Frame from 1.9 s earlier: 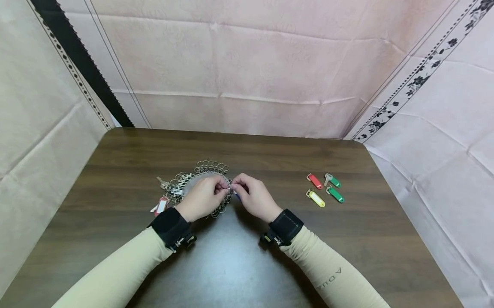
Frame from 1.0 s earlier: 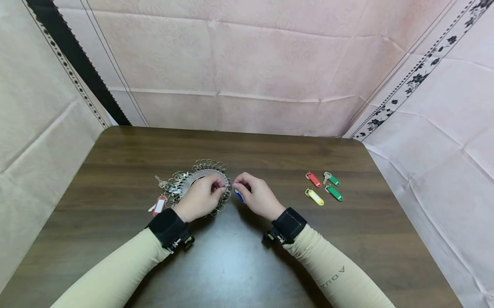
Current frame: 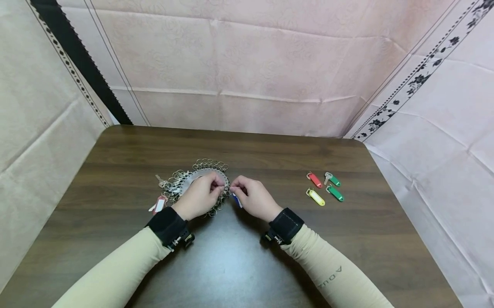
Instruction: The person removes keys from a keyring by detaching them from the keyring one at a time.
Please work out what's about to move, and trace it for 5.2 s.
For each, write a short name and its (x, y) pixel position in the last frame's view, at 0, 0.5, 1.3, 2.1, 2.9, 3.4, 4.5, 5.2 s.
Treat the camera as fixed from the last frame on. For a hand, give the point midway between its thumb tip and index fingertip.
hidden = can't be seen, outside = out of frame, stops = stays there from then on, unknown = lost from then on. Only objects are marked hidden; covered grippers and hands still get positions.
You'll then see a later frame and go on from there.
blue key tag: (237, 200) (237, 198) (237, 198) (236, 204) (235, 199) (235, 202) (239, 187) hidden

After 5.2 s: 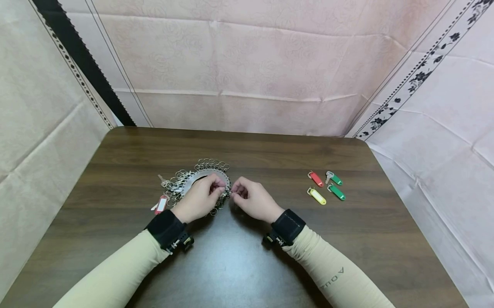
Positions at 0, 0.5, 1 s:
right hand: (231, 194) (232, 193) (269, 169)

